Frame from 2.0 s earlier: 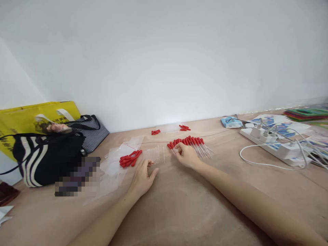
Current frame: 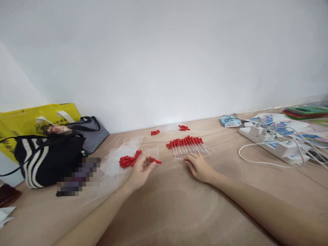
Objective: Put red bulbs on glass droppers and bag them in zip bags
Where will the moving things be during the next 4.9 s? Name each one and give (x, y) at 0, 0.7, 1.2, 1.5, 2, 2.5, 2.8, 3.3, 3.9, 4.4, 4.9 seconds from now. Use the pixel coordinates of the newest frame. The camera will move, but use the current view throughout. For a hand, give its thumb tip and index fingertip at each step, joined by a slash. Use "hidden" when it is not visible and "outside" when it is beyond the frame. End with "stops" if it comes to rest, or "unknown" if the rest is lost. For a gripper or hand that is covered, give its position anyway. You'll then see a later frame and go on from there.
red rubber bulb: (156, 161) (163, 169) (163, 169) (162, 171) (161, 177) (160, 177) (161, 172) (167, 146) hidden hidden hidden
clear glass dropper tube: (181, 159) (175, 168) (172, 170) (172, 171) (173, 175) (171, 175) (170, 173) (169, 153) hidden hidden hidden
clear glass dropper tube: hidden hidden hidden hidden hidden hidden hidden hidden hidden (158, 153) (164, 148)
left hand: (154, 163)/(155, 160) (164, 170)/(166, 171) (163, 171)/(167, 171) (164, 171)/(166, 175) (166, 176)/(167, 181) (165, 176)/(166, 179) (162, 173)/(165, 173) (159, 174)/(158, 175) (159, 174)/(158, 176) (134, 158)/(132, 158) (146, 162)/(148, 163)
right hand: (188, 162)/(183, 162) (181, 170)/(180, 173) (177, 173)/(176, 175) (176, 173)/(175, 175) (177, 174)/(175, 176) (172, 173)/(172, 177) (175, 175)/(173, 176) (168, 153)/(168, 151) (161, 151)/(163, 153) (158, 152)/(159, 154) (167, 152)/(168, 152)

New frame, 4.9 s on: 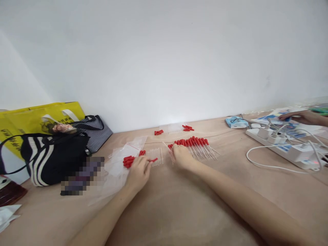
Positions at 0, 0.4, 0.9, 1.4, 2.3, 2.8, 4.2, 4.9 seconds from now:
red rubber bulb: (153, 160) (167, 176) (167, 171) (167, 172) (169, 180) (172, 158) hidden hidden
clear glass dropper tube: (168, 148) (179, 163) (180, 171) (179, 172) (180, 178) (181, 162) hidden hidden
clear glass dropper tube: hidden hidden hidden hidden hidden hidden (161, 155) (182, 160)
left hand: (151, 162)/(152, 163) (167, 177)/(171, 170) (169, 173)/(170, 174) (172, 174)/(173, 175) (175, 180)/(175, 183) (163, 171)/(163, 164) (162, 173)/(162, 175) (141, 150)/(140, 151)
right hand: (171, 152)/(173, 152) (190, 169)/(181, 165) (187, 172)/(183, 173) (185, 175)/(181, 176) (183, 177)/(180, 179) (185, 165)/(182, 165) (163, 153)/(164, 156) (191, 164)/(185, 162)

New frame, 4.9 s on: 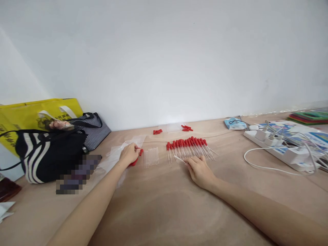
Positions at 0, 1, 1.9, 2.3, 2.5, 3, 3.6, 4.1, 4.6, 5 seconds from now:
red rubber bulb: (137, 150) (164, 175) (164, 175) (166, 178) (165, 179) (167, 179) (180, 143) (172, 144) hidden hidden
clear glass dropper tube: (180, 160) (178, 168) (176, 175) (176, 177) (176, 178) (175, 178) (182, 150) hidden hidden hidden
left hand: (139, 150)/(138, 150) (164, 175)/(167, 177) (167, 175)/(169, 177) (169, 178)/(171, 182) (170, 179)/(171, 183) (170, 179)/(172, 182) (166, 179)/(166, 181) (166, 179)/(166, 181) (154, 163)/(152, 168) (141, 150)/(140, 151)
right hand: (189, 164)/(183, 163) (185, 169)/(184, 171) (182, 175)/(180, 180) (183, 177)/(179, 181) (181, 177)/(178, 180) (178, 178)/(176, 182) (179, 147)/(179, 145) (172, 148)/(173, 149) (160, 153)/(163, 157) (157, 155)/(161, 154)

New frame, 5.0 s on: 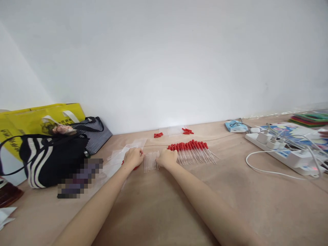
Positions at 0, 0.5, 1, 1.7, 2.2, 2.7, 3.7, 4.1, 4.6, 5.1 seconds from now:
red rubber bulb: (141, 154) (141, 147) (167, 176) (166, 174) (166, 175) (167, 181) (169, 151) (166, 149) (166, 149) hidden
clear glass dropper tube: (158, 159) (162, 151) (178, 169) (178, 172) (176, 177) (178, 180) (170, 161) hidden hidden hidden
clear zip bag with pile of red bulbs: (130, 163) (130, 163) (130, 163) (130, 163) (130, 163) (130, 163) (130, 163) (133, 162) (148, 162) (148, 165)
left hand: (143, 153)/(142, 154) (144, 148)/(143, 143) (164, 178)/(167, 177) (168, 175)/(170, 176) (169, 176)/(170, 179) (172, 182)/(173, 185) (144, 160)/(143, 157) (139, 158)/(139, 155) (153, 158)/(155, 156) (144, 152)/(144, 150)
right hand: (159, 159)/(162, 157) (165, 156)/(166, 157) (189, 171)/(183, 172) (185, 174)/(183, 176) (181, 181)/(179, 183) (182, 180)/(182, 184) (174, 160)/(170, 156) (164, 158)/(165, 158) (185, 165)/(186, 169) (187, 167)/(188, 171)

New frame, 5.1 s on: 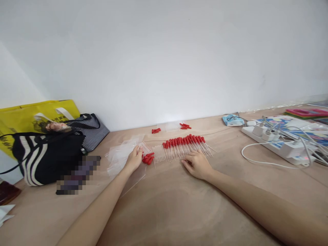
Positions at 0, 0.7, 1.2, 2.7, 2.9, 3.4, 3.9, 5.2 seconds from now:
red rubber bulb: hidden (138, 158) (136, 161) (163, 168) (164, 168) (163, 173) (164, 176) (191, 139)
clear glass dropper tube: hidden hidden (164, 156) (175, 167) (174, 167) (174, 172) (175, 173) (195, 146)
left hand: (141, 148)/(141, 146) (135, 153)/(139, 152) (139, 155)/(139, 158) (164, 170)/(167, 170) (165, 169)/(169, 168) (167, 172)/(168, 175) (169, 175)/(169, 178) (152, 162)/(152, 156)
right hand: (184, 161)/(185, 165) (165, 160)/(167, 160) (169, 159)/(168, 163) (181, 167)/(183, 169) (180, 168)/(181, 170) (179, 172)/(182, 175) (179, 173)/(181, 177) (192, 144)/(191, 143)

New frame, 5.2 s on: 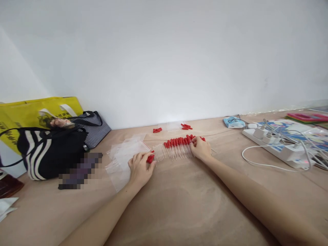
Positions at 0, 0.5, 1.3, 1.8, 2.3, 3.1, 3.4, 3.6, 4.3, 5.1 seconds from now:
red rubber bulb: hidden (140, 156) (135, 157) (143, 156) (164, 171) (167, 168) (165, 171) (166, 175) (167, 176) (195, 142)
clear glass dropper tube: hidden hidden (155, 156) (171, 159) (179, 170) (177, 167) (177, 170) (177, 173) (178, 174) (200, 149)
left hand: (153, 161)/(153, 155) (142, 156)/(144, 156) (135, 158)/(137, 158) (145, 156)/(148, 154) (166, 172)/(170, 170) (168, 168)/(171, 171) (169, 171)/(170, 174) (170, 174)/(171, 178) (173, 175)/(173, 178) (169, 177)/(171, 171)
right hand: (193, 144)/(192, 143) (178, 149)/(178, 151) (157, 163)/(156, 165) (178, 161)/(180, 163) (187, 171)/(190, 167) (181, 168)/(183, 171) (181, 170)/(182, 174) (181, 173)/(183, 176) (179, 174)/(178, 178) (196, 146)/(195, 147)

